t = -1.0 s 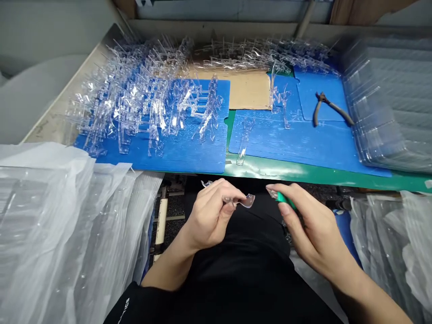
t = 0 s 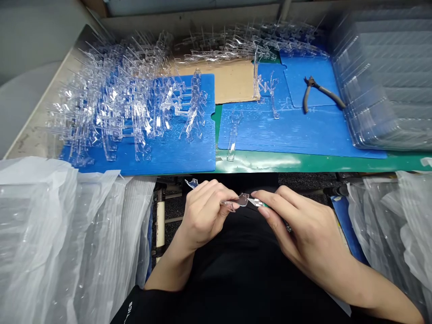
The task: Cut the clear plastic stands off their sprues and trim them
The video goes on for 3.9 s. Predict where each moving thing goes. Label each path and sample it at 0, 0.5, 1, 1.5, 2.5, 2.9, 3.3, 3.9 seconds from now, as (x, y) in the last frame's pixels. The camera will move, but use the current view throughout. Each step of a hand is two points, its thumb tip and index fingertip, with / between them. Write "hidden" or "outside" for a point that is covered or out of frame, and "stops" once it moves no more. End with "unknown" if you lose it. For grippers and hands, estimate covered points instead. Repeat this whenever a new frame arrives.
green utility knife: (265, 207) (266, 202) (265, 179) (251, 205) (276, 193) (281, 191) (269, 201) (256, 215)
clear plastic stand: (228, 201) (230, 199) (232, 199) (236, 205) (217, 186) (220, 178) (234, 196) (221, 197)
left hand: (237, 203)/(237, 201) (238, 201)/(238, 201) (232, 206)/(240, 207) (233, 210)/(241, 217) (204, 182)/(203, 158) (234, 198)/(200, 172) (233, 200)/(239, 197) (229, 201)/(225, 198)
right hand: (263, 208)/(253, 199) (264, 203)/(256, 193) (268, 188)/(256, 174) (259, 212)/(243, 199) (252, 196)/(253, 188) (254, 196)/(258, 199) (255, 207)/(253, 191) (256, 218)/(249, 215)

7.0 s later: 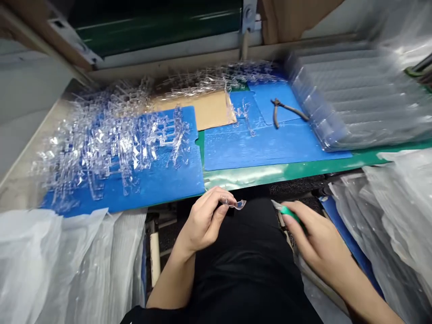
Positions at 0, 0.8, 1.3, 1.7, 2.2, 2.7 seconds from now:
green utility knife: (288, 213) (239, 218) (237, 200) (228, 218) (234, 216) (246, 206)
clear plastic stand: (231, 202) (208, 213) (213, 215) (217, 219) (223, 219) (226, 223)
left hand: (229, 206)/(235, 204) (215, 214)/(215, 210) (212, 222)/(221, 218) (213, 219)/(222, 226) (217, 219)/(226, 225) (222, 222)/(230, 229)
right hand: (291, 217)/(284, 212) (240, 223)/(230, 213) (242, 206)/(229, 195) (238, 221)/(216, 207) (243, 222)/(221, 205) (233, 212)/(228, 209)

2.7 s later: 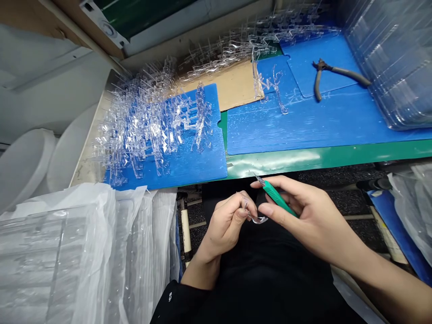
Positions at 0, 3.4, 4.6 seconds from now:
green utility knife: (275, 196) (267, 136) hidden
dark-handled cutting pliers: (331, 75) (331, 75) (272, 113)
right hand: (259, 202)/(253, 197) (269, 138)/(260, 121) (271, 124)/(280, 115)

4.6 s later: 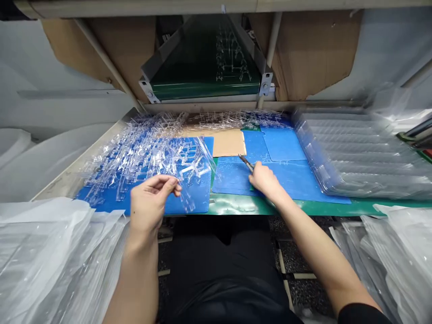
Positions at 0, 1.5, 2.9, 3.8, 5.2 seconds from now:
dark-handled cutting pliers: (250, 167) (221, 232) (227, 229) (253, 202) (246, 224)
clear plastic stand: (180, 184) (207, 207) (215, 208) (231, 182) hidden
clear plastic stand: (208, 158) (245, 198) (252, 201) (268, 184) (232, 197)
clear plastic sprue: (194, 169) (229, 205) (236, 206) (252, 184) (253, 202)
left hand: (178, 177)/(177, 180) (207, 204)/(208, 212) (215, 204)/(215, 213) (237, 179)/(228, 186) (237, 202)/(231, 208)
right hand: (248, 174)/(255, 168) (218, 245)/(225, 253) (224, 245)/(228, 252) (242, 215)/(249, 221) (238, 240)/(242, 247)

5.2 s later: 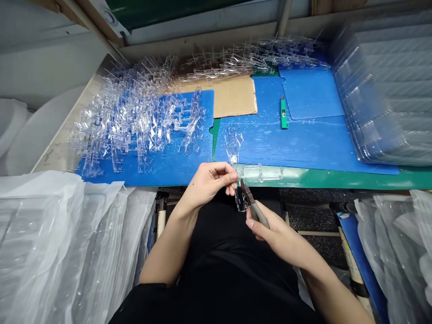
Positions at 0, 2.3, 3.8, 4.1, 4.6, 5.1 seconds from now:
green utility knife: (283, 113) (283, 113) (240, 212) (240, 215) (255, 191) (257, 191)
dark-handled cutting pliers: (253, 204) (305, 104) (315, 107) stops
clear plastic stand: (237, 169) (253, 145) (215, 201) (216, 202) (222, 206) (233, 227)
clear plastic sprue: (265, 175) hidden (273, 112) stops
left hand: (243, 176)/(235, 183) outside (205, 206)/(213, 207) (208, 207)/(216, 209) (215, 211)/(223, 214) (226, 197)/(237, 216)
right hand: (245, 217)/(249, 223) (298, 113)/(310, 107) (236, 217)/(231, 203) (237, 220)/(232, 204) (249, 197)/(245, 190) (232, 199)/(235, 201)

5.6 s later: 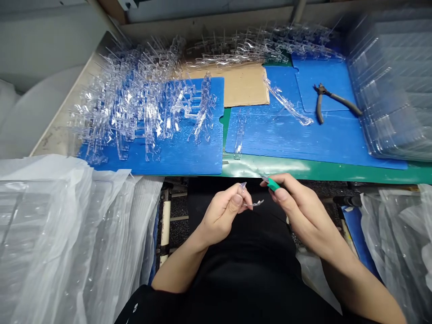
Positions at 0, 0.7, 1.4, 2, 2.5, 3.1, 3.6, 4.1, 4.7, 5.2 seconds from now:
green utility knife: (273, 184) (287, 192) (275, 196) (274, 217) (275, 218) (280, 207) (295, 200) (300, 198) (274, 214) (270, 215)
clear plastic stand: (248, 195) (246, 194) (250, 205) (249, 216) (249, 216) (252, 219) (226, 186) (225, 184) (231, 200) (232, 203)
left hand: (240, 196)/(250, 207) (239, 170)/(246, 158) (244, 206)/(257, 211) (251, 221)/(260, 226) (253, 221)/(260, 226) (256, 222)/(264, 227) (221, 178)/(227, 170) (238, 206)/(223, 178) (249, 207)/(247, 201) (248, 207)/(247, 202)
right hand: (269, 191)/(262, 191) (280, 189)/(273, 189) (277, 202)/(268, 197) (280, 224)/(271, 216) (280, 226)/(271, 219) (281, 213)/(272, 206) (266, 202)/(265, 195) (264, 208)/(269, 210) (274, 220)/(269, 213) (270, 219)/(266, 212)

